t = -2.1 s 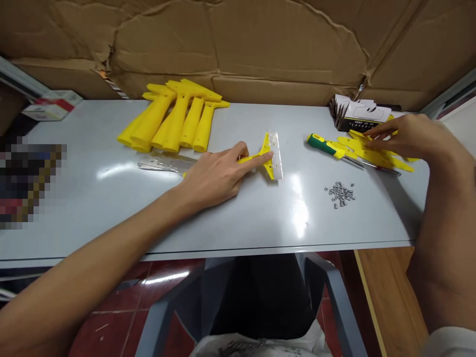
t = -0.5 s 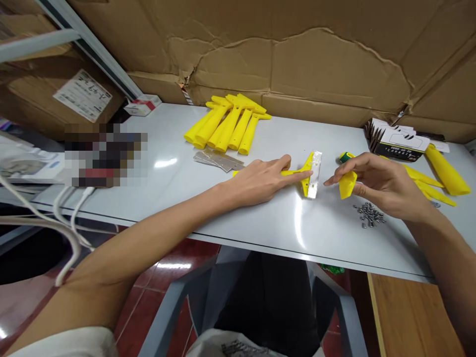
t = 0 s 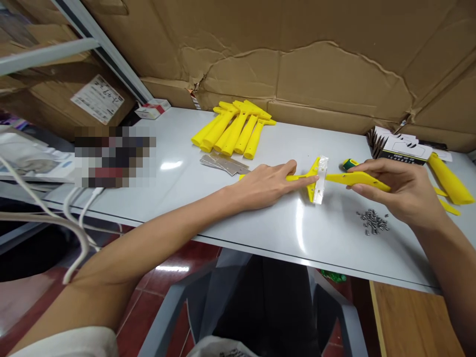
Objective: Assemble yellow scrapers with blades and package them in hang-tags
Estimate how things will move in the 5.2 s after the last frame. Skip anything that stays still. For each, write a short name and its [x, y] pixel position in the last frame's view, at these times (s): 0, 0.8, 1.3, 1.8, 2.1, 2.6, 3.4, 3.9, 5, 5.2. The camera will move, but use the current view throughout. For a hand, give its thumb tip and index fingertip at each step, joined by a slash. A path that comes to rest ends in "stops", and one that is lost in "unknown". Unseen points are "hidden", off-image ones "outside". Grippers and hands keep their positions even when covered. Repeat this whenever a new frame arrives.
yellow scraper handle: [283, 178] [286, 180] [285, 183] [286, 185] [288, 186] [284, 190] [274, 179] [273, 179] [268, 177] [270, 179]
yellow blade clamp plate: [358, 179] [333, 183] [330, 186] [326, 187] [327, 189] [322, 190] [311, 174] [310, 171] [304, 172] [305, 175]
metal scraper blade: [321, 179] [325, 179] [325, 183] [332, 184] [336, 186] [330, 191] [320, 175] [321, 171] [312, 173] [313, 176]
left hand: [282, 182]/[318, 178] [283, 185]/[316, 181] [287, 186]/[316, 182] [291, 188]/[318, 185] [291, 190]/[319, 188] [316, 193]/[317, 183] [311, 183]/[302, 178] [319, 182]/[300, 173] [303, 180]/[296, 172] [302, 182]/[297, 174]
right hand: [349, 189]/[349, 175] [330, 194]/[331, 161] [327, 196]/[327, 165] [323, 194]/[326, 158] [324, 197]/[330, 153] [318, 199]/[318, 188] [336, 180]/[330, 179] [317, 202]/[319, 186] [394, 213]/[389, 212] [385, 207]/[384, 213]

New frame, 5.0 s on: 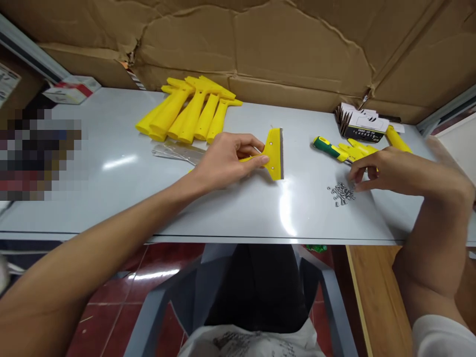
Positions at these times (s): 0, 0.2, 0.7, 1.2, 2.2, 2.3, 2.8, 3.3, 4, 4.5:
yellow scraper handle: [235, 163] [238, 165] [237, 165] [236, 167] [248, 178] [251, 181] [253, 183] [253, 185] [243, 182] [241, 181]
yellow blade clamp plate: [274, 154] [275, 157] [275, 157] [275, 161] [286, 175] [289, 179] [293, 183] [292, 184] [283, 179] [281, 174]
metal scraper blade: [282, 154] [284, 157] [283, 157] [283, 161] [294, 176] [297, 180] [301, 185] [300, 186] [291, 180] [290, 175]
left hand: [272, 162]/[266, 155] [272, 164]/[268, 158] [273, 163]/[268, 159] [272, 165]/[269, 161] [281, 178]/[280, 174] [282, 183]/[283, 178] [284, 187]/[286, 182] [284, 188]/[286, 182] [279, 183]/[279, 175] [285, 177]/[281, 167]
right hand: [360, 185]/[356, 185] [352, 181]/[352, 186] [346, 181]/[343, 183] [338, 178]/[333, 177] [296, 165]/[295, 165] [294, 168]/[294, 165] [291, 176]/[293, 167] [293, 175]/[291, 160] [288, 177]/[287, 153] [292, 163]/[298, 148]

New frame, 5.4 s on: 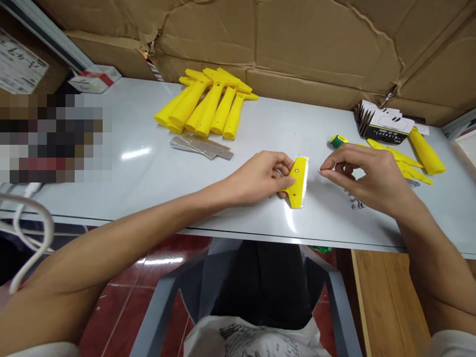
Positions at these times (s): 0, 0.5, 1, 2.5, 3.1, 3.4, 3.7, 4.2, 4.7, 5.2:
yellow scraper handle: [257, 186] [258, 195] [258, 194] [256, 178] [261, 167] [261, 168] [260, 167] [260, 167] [263, 149] [264, 151]
yellow blade clamp plate: [297, 182] [301, 189] [300, 191] [299, 174] [300, 190] [301, 189] [300, 188] [299, 189] [300, 167] [302, 170]
metal scraper blade: [306, 182] [309, 196] [309, 197] [307, 176] [306, 191] [307, 190] [306, 189] [305, 189] [306, 168] [309, 171]
green and yellow screwdriver: [341, 143] [341, 143] [341, 143] [352, 147] [351, 143] [345, 147] [346, 146] [351, 148] [332, 116] [348, 131]
small metal nut: [320, 172] [302, 178] [302, 179] hidden hidden hidden hidden hidden hidden hidden
left hand: [295, 179]/[297, 174] [300, 185]/[302, 182] [302, 188]/[303, 184] [298, 174]/[284, 174] [293, 196]/[284, 197] [293, 196]/[284, 197] [292, 195]/[284, 196] [295, 192]/[287, 190] [299, 170]/[293, 168] [298, 172]/[291, 170]
right hand: [320, 172]/[323, 175] [307, 178]/[306, 177] [308, 179]/[304, 178] [346, 153]/[341, 137] [348, 144]/[375, 106] [338, 148]/[365, 111] [338, 148]/[369, 111] [333, 170]/[380, 111] [331, 122]/[350, 73] [367, 135]/[382, 78]

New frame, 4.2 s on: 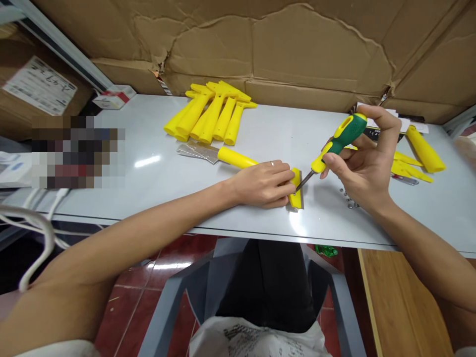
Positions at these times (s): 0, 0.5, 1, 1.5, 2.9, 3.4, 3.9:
yellow scraper handle: [259, 170] [262, 152] [262, 154] [261, 155] [262, 155] [263, 156] [263, 163]
yellow blade clamp plate: [296, 189] [298, 169] [299, 171] [299, 172] [300, 175] stops
metal scraper blade: [302, 189] [303, 170] [306, 173] [304, 173] [305, 176] stops
green and yellow screwdriver: [332, 149] [314, 122] [330, 132] [325, 132] [324, 140] [330, 141] [331, 141]
left hand: [292, 192]/[285, 191] [296, 172]/[291, 170] [296, 174]/[289, 172] [294, 174]/[288, 174] [296, 180]/[290, 174] stops
right hand: [322, 170]/[361, 115] [317, 126]/[332, 82] [349, 136]/[359, 86] [349, 125]/[352, 83] [337, 135]/[356, 92] [361, 137]/[350, 75] [371, 130]/[344, 80]

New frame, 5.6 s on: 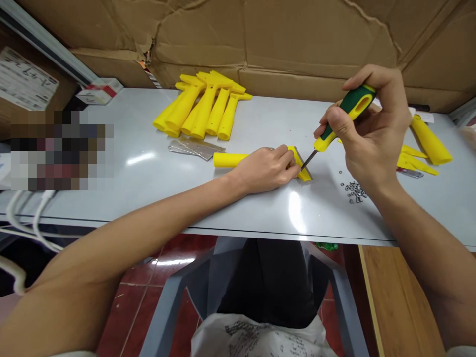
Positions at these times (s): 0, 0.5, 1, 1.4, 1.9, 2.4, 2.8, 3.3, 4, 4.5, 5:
yellow scraper handle: [257, 162] [255, 158] [261, 162] [259, 162] [258, 161] [257, 160] [256, 161] [257, 162] [264, 168] stops
yellow blade clamp plate: [300, 166] [298, 163] [303, 179] [301, 178] [299, 177] [298, 176] [298, 177] [299, 177] [305, 185] stops
metal scraper blade: [306, 164] [303, 162] [309, 179] [307, 178] [306, 177] [305, 176] [305, 177] [305, 177] [313, 186] stops
green and yellow screwdriver: [335, 126] [333, 124] [325, 135] [374, 130] [374, 131] [372, 132] [376, 129] [393, 118] [355, 122] [346, 127] [343, 128]
small metal screw: hidden hidden hidden hidden hidden hidden [352, 179] [345, 172] [311, 167] [304, 172] [303, 171]
left hand: [290, 163]/[287, 167] [296, 166]/[287, 164] [297, 178]/[290, 177] [297, 180]/[286, 178] [295, 178]/[285, 177] [295, 176]/[284, 177] [296, 178]/[285, 177] [295, 175]/[284, 177] [304, 197]/[297, 182] stops
right hand: [323, 118]/[340, 93] [319, 139]/[347, 68] [311, 152]/[318, 95] [361, 113]/[374, 102] [355, 121]/[369, 107] [372, 128]/[371, 108] [371, 112]/[379, 100] [401, 105]/[412, 82] [354, 102]/[379, 85] [343, 107]/[364, 95] [337, 110]/[358, 98]

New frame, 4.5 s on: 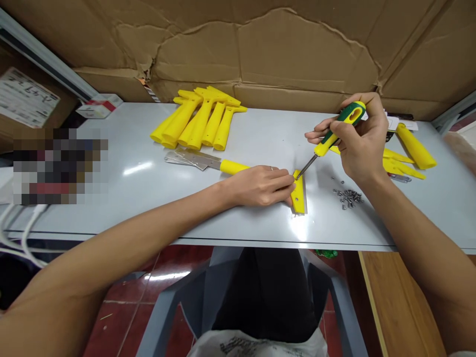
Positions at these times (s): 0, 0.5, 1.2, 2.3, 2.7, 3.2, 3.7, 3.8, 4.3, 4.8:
yellow scraper handle: [258, 177] [258, 177] [258, 177] [247, 185] [252, 196] [248, 190] [247, 191] [246, 191] [249, 196] [248, 200]
yellow blade clamp plate: [297, 192] [298, 192] [298, 192] [281, 152] [289, 166] [282, 161] [282, 163] [282, 162] [287, 169] [289, 173]
metal scraper blade: [305, 193] [305, 193] [305, 194] [290, 149] [298, 163] [290, 158] [290, 161] [290, 159] [295, 166] [297, 170]
green and yellow screwdriver: [332, 137] [329, 138] [333, 146] [353, 135] [335, 141] [341, 150] [319, 183] [321, 178] [328, 154] [328, 146]
small metal screw: [295, 179] [295, 179] [297, 179] [275, 143] [284, 156] [277, 151] [276, 153] [277, 153] [283, 159] [284, 162]
small metal fastener: hidden hidden hidden hidden [294, 178] [315, 225] [315, 225] [314, 222] [297, 199] [292, 187]
left hand: [294, 203]/[288, 190] [294, 203]/[288, 190] [296, 204]/[288, 190] [282, 163]/[283, 150] [289, 175]/[291, 162] [282, 169]/[283, 159] [284, 171]/[282, 159] [284, 171]/[282, 159] [289, 182]/[289, 166] [292, 193]/[294, 166]
right hand: [327, 120]/[346, 109] [323, 122]/[341, 111] [306, 142]/[339, 123] [345, 104]/[361, 112] [330, 108]/[347, 119] [326, 121]/[341, 124] [297, 177]/[310, 166] [297, 174]/[312, 162] [320, 125]/[334, 127] [322, 117]/[336, 124]

